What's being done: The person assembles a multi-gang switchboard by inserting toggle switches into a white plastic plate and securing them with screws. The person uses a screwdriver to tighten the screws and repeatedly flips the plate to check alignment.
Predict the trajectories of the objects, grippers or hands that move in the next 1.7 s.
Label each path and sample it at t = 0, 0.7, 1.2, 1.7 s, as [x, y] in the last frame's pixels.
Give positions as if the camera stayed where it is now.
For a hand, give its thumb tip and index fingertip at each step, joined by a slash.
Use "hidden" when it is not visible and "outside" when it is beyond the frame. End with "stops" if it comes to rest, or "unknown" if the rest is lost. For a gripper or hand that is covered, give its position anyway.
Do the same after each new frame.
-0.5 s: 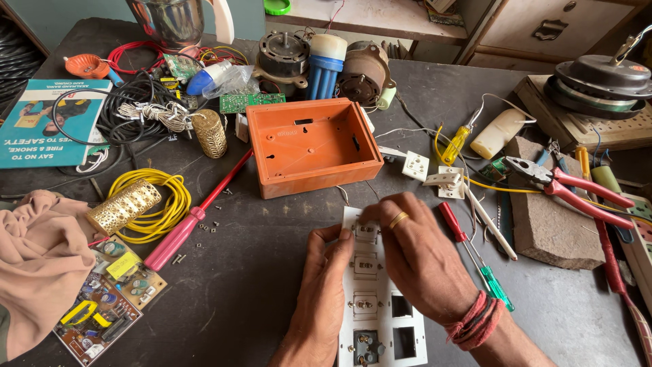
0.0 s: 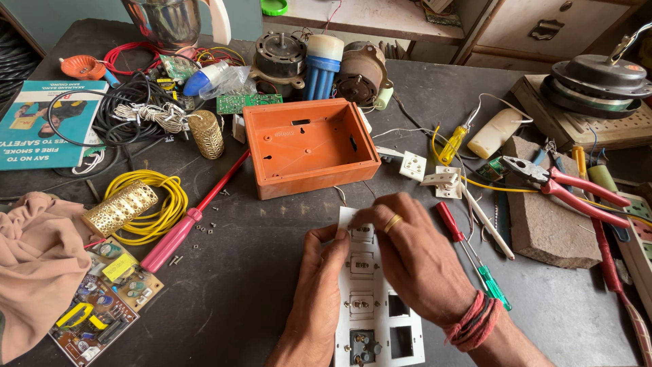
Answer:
white plastic switchboard plate: [378, 294] [328, 227] [318, 238] [306, 243]
left hand: [339, 231]/[351, 230] [372, 267]/[387, 242] [358, 257]/[371, 272] [345, 259]/[359, 265]
right hand: [385, 228]/[363, 216] [407, 207]/[391, 183] [386, 234]/[376, 221] [465, 247]/[494, 253]

